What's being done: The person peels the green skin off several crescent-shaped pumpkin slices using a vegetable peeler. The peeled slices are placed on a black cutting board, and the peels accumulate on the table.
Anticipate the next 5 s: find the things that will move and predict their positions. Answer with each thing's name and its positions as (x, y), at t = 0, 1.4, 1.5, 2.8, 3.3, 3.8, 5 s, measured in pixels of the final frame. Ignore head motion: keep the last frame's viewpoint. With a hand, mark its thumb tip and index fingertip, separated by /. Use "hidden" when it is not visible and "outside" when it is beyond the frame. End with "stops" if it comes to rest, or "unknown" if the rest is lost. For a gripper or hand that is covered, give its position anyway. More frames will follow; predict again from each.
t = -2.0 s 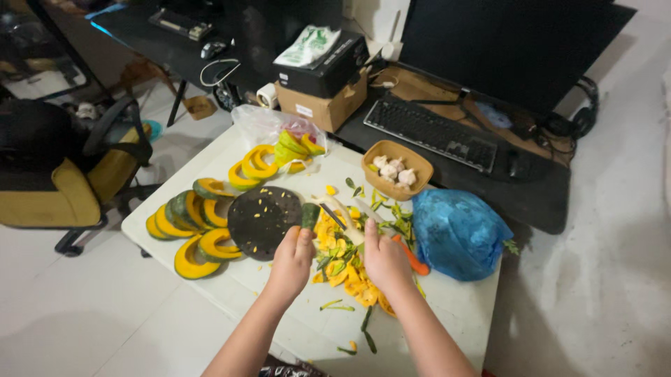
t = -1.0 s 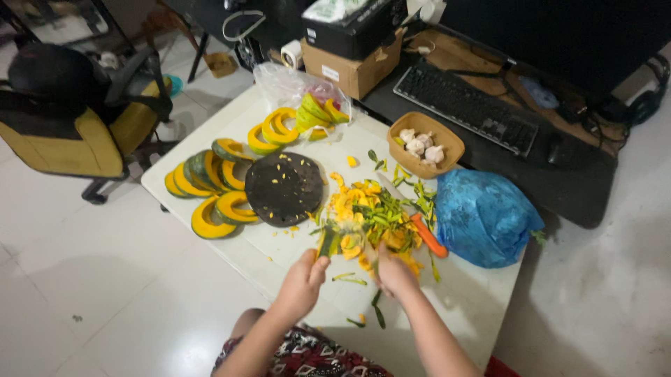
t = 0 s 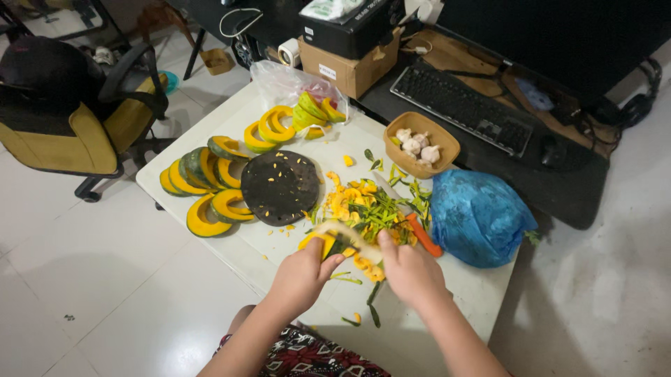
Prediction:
cream and green vegetable peeler: (367, 250) (359, 265) (358, 265) (356, 255) (370, 278) (365, 260) (358, 272)
crescent pumpkin slice: (325, 246) (327, 260) (326, 260) (321, 256) (332, 268) (329, 249) (324, 261)
left hand: (341, 258)/(318, 259) (348, 274)/(350, 262) (347, 275)/(349, 263) (329, 272)/(326, 255) (333, 291)/(331, 269) (336, 265)/(328, 256) (331, 279)/(319, 274)
right hand: (385, 236)/(387, 265) (377, 251)/(378, 274) (375, 253)/(377, 277) (373, 245)/(377, 275) (380, 274)/(380, 305) (380, 245)/(383, 273) (375, 255)/(378, 284)

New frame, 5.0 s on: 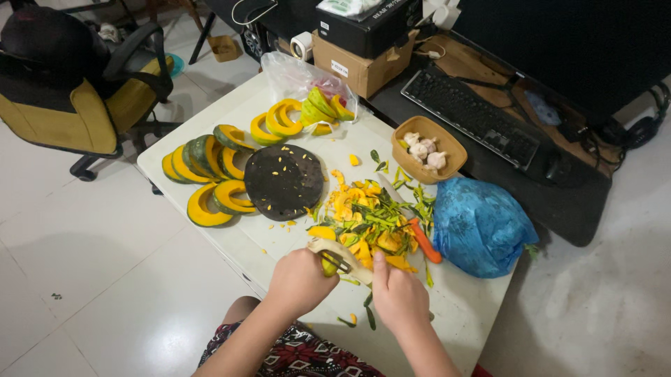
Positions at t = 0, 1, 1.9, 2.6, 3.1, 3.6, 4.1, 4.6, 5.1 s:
cream and green vegetable peeler: (360, 272) (370, 265) (343, 274) (366, 270) (353, 281) (377, 269) (363, 270) (382, 260) (381, 261)
crescent pumpkin slice: (327, 259) (336, 259) (318, 270) (325, 259) (321, 268) (331, 268) (330, 267) (342, 272) (344, 275)
left hand: (333, 277)/(321, 271) (350, 275)/(336, 263) (325, 284)/(313, 276) (340, 286)/(331, 267) (338, 281)/(335, 269) (349, 297)/(335, 278) (345, 291)/(337, 275) (359, 296)/(341, 284) (348, 298)/(341, 287)
right hand: (379, 256)/(379, 285) (388, 251)/(393, 285) (355, 260)/(358, 290) (380, 260)/(374, 296) (371, 269)/(368, 301) (394, 262)/(383, 294) (382, 262)/(380, 295) (396, 252)/(385, 286) (391, 250)/(392, 283)

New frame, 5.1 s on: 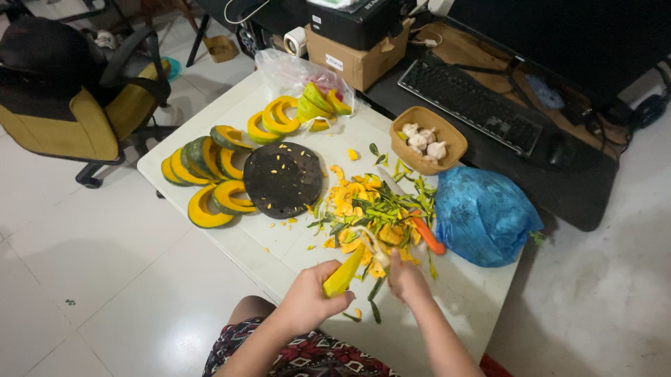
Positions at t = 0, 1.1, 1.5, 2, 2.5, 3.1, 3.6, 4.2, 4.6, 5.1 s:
cream and green vegetable peeler: (382, 257) (370, 226) (362, 256) (373, 276) (363, 274) (354, 271) (377, 266) (349, 211) (329, 160) (305, 132)
crescent pumpkin slice: (343, 273) (336, 249) (330, 250) (339, 276) (335, 269) (327, 266) (333, 273) (319, 230) (294, 156) (279, 118)
left hand: (347, 296)/(341, 285) (358, 269)/(345, 251) (343, 260)/(337, 248) (350, 294)/(339, 277) (349, 285)/(348, 278) (337, 282)/(327, 269) (339, 300)/(330, 278) (312, 255)/(316, 219) (249, 230)/(227, 212) (237, 203)/(216, 209)
right hand: (391, 246)/(394, 278) (374, 239)/(379, 241) (379, 240)/(381, 268) (383, 263)/(376, 289) (383, 261)/(383, 289) (370, 255)/(374, 285) (390, 255)/(378, 278) (331, 227)/(331, 232) (315, 157)/(317, 163) (291, 132)/(294, 137)

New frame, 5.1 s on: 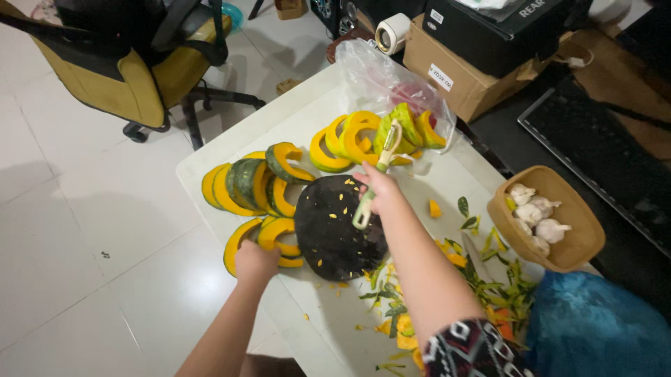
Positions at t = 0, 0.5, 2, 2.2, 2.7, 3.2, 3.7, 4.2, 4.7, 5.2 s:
cream and green vegetable peeler: (382, 165) (395, 266) outside outside outside outside outside outside outside outside
crescent pumpkin slice: (270, 239) (351, 301) outside outside outside outside outside outside outside outside
left hand: (280, 244)/(254, 245) (355, 323)/(339, 293) outside outside outside outside outside outside outside outside
right hand: (364, 162)/(364, 167) (373, 310)/(369, 270) outside outside outside outside outside outside outside outside

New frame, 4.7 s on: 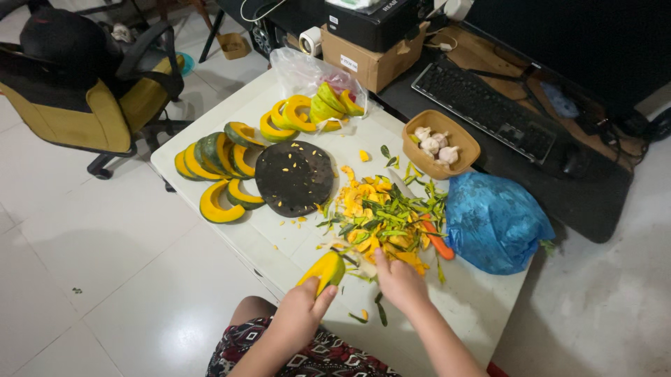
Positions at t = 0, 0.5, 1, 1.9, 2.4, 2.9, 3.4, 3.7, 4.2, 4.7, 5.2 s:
cream and green vegetable peeler: (368, 267) (391, 255) (367, 277) (361, 273) (386, 267) (371, 274) (376, 263) (372, 261) (383, 273) (370, 278) (390, 264)
crescent pumpkin slice: (326, 272) (343, 270) (338, 264) (334, 265) (342, 275) (340, 272) (334, 261) (341, 267) (350, 277) (340, 275) (350, 268)
left hand: (333, 288)/(319, 294) (341, 309)/(352, 268) (353, 286)/(356, 279) (344, 279)/(335, 269) (351, 300)/(334, 281) (345, 292)/(325, 274) (341, 290)/(320, 271) (349, 299)/(331, 277) (369, 299)/(366, 271) (359, 284)/(355, 275) (364, 292)/(351, 281)
right hand: (379, 252)/(386, 279) (407, 244)/(396, 282) (384, 263)/(388, 287) (379, 258)/(385, 286) (398, 261)/(393, 295) (389, 259)/(388, 277) (392, 254)/(392, 279) (388, 253)/(391, 279) (403, 260)/(400, 282) (393, 265)/(397, 293) (403, 258)/(396, 283)

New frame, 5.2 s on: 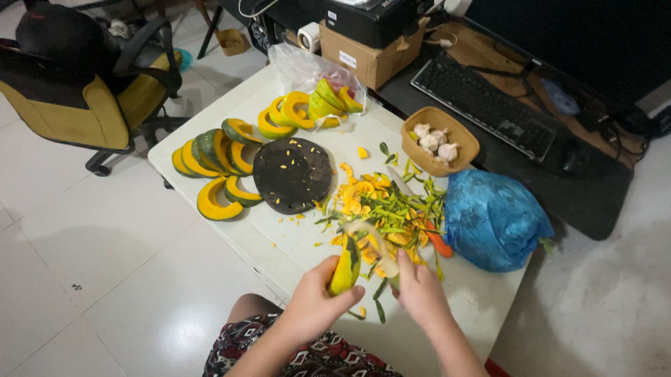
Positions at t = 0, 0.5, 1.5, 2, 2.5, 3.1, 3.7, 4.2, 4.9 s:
cream and green vegetable peeler: (387, 263) (374, 268) (362, 274) (390, 255) (389, 228) (359, 263) (375, 266) (360, 271) (374, 267)
crescent pumpkin slice: (346, 267) (340, 271) (336, 276) (343, 269) (343, 264) (330, 252) (335, 266) (329, 265) (339, 283)
left hand: (360, 291)/(347, 280) (349, 292)/(338, 280) (340, 290)/(327, 281) (350, 287)/(339, 283) (304, 236)/(323, 239) (346, 272)/(332, 263) (342, 294)/(329, 285) (339, 284)/(330, 280) (344, 315)/(340, 297)
right hand: (400, 257)/(393, 282) (391, 254)/(394, 277) (381, 258)/(381, 271) (403, 242)/(394, 278) (371, 233)/(368, 244) (374, 249)/(380, 274) (387, 257)/(391, 277) (380, 262)/(384, 288) (394, 262)/(396, 290)

